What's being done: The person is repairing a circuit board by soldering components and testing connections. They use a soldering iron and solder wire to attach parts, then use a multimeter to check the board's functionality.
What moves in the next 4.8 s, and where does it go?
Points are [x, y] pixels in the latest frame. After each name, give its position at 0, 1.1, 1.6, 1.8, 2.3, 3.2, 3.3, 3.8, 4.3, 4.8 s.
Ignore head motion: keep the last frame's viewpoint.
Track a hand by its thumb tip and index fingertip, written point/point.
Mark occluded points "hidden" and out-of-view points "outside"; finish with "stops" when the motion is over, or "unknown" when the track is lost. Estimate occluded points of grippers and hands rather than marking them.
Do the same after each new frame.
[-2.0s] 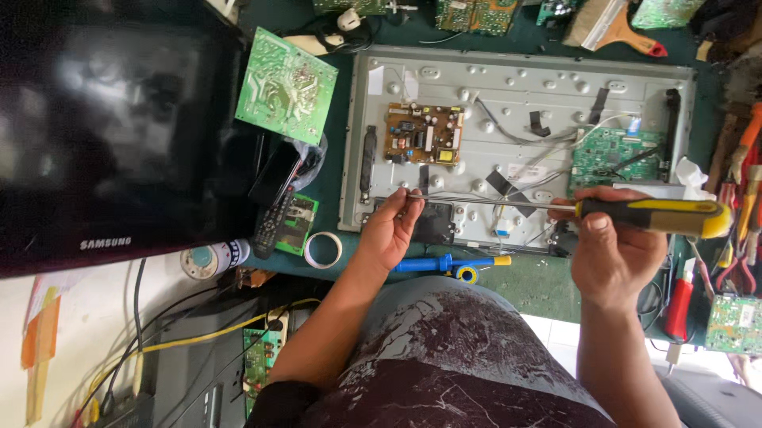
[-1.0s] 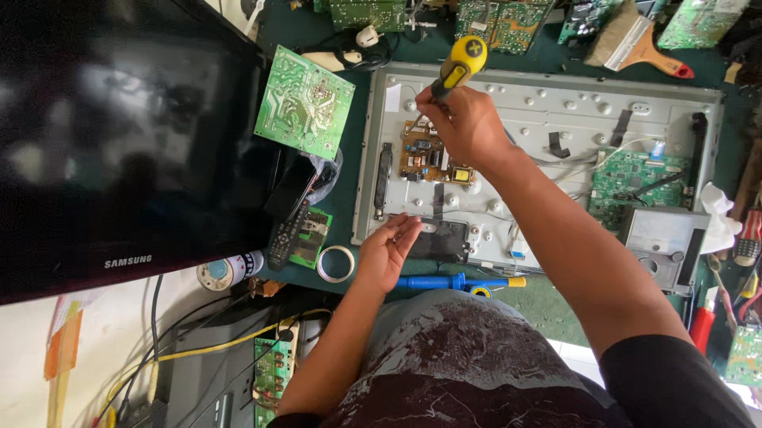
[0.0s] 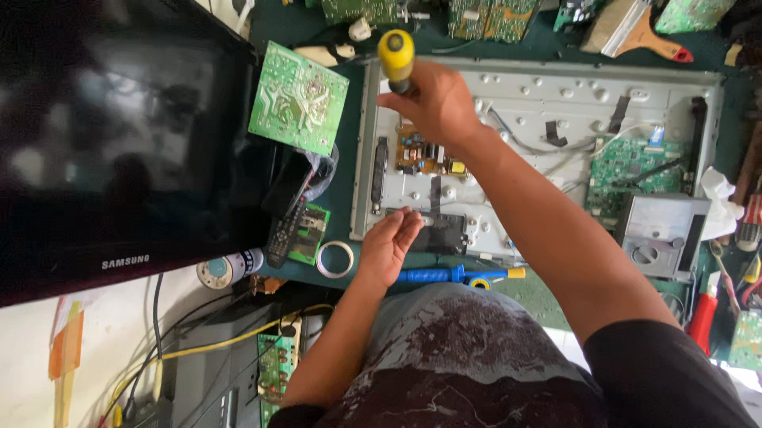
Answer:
yellow and black screwdriver: [399, 74] [390, 61] [500, 90] [575, 196] [617, 266] [627, 110] [606, 75] [552, 58] [524, 50] [526, 50]
left hand: [397, 218]/[407, 211] [401, 223]/[404, 218] [393, 219]/[397, 215] [389, 214]/[395, 210] [419, 215]/[423, 213] [402, 216]/[413, 209] [406, 220]/[417, 213] [396, 221]/[406, 217] stops
right hand: [381, 99]/[404, 94] [379, 79]/[388, 68] [458, 121]/[465, 95] [562, 201]/[561, 184] [606, 265]/[610, 249] [538, 115]/[540, 119] [543, 93]/[544, 87] [516, 86]/[516, 77] [496, 76]/[504, 78] [501, 74]/[502, 70]

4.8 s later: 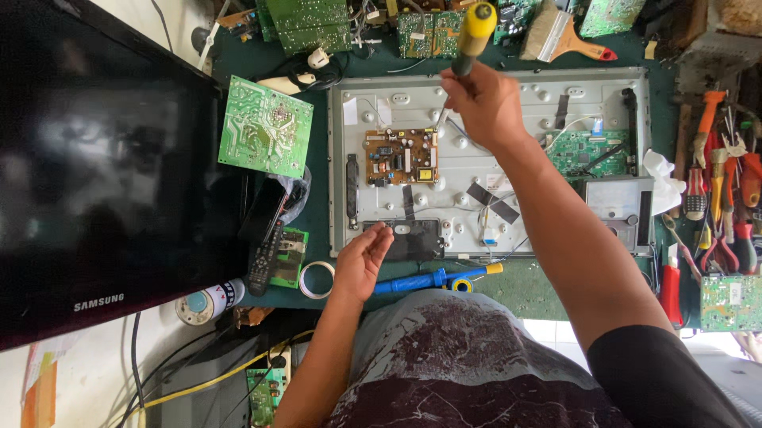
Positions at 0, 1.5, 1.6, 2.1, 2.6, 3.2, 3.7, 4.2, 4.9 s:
yellow and black screwdriver: [464, 59] [477, 66] [511, 84] [521, 168] [467, 174] [374, 135] [359, 137] [345, 152] [353, 146]
left hand: [373, 234]/[380, 228] [375, 233]/[378, 227] [368, 230]/[371, 226] [362, 220]/[370, 214] [351, 219]/[357, 214] [342, 223]/[361, 225] [340, 231]/[360, 231] stops
right hand: [445, 82]/[447, 79] [455, 79]/[471, 73] [472, 93]/[485, 89] [501, 168]/[501, 161] [444, 205]/[444, 165] [367, 159]/[373, 146] [356, 160]/[364, 150] [347, 169]/[365, 167] [351, 167]/[365, 163]

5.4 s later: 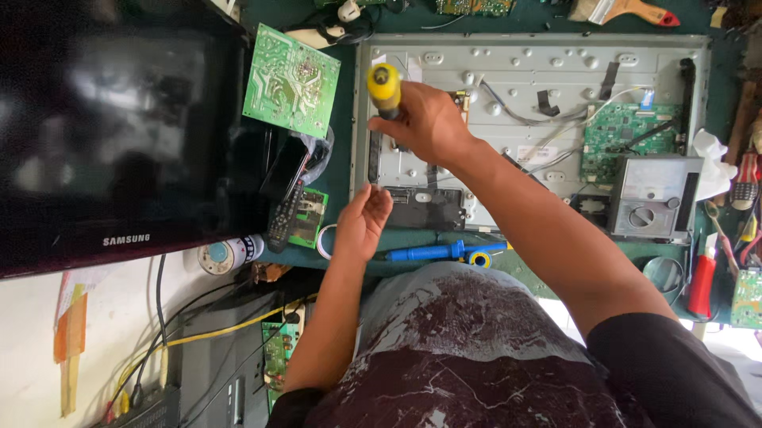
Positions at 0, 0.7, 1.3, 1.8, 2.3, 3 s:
yellow and black screwdriver: [386, 100] [381, 97] [370, 90] [402, 148] [618, 291] outside
left hand: [365, 185]/[375, 188] [389, 129]/[386, 133] [370, 133]/[376, 125] [368, 140]/[375, 129] [571, 251]/[580, 235] [527, 267]/[526, 247]
right hand: [369, 121]/[395, 113] [372, 125]/[388, 98] [362, 119]/[374, 70] [398, 165]/[408, 110] [620, 307]/[614, 285] outside

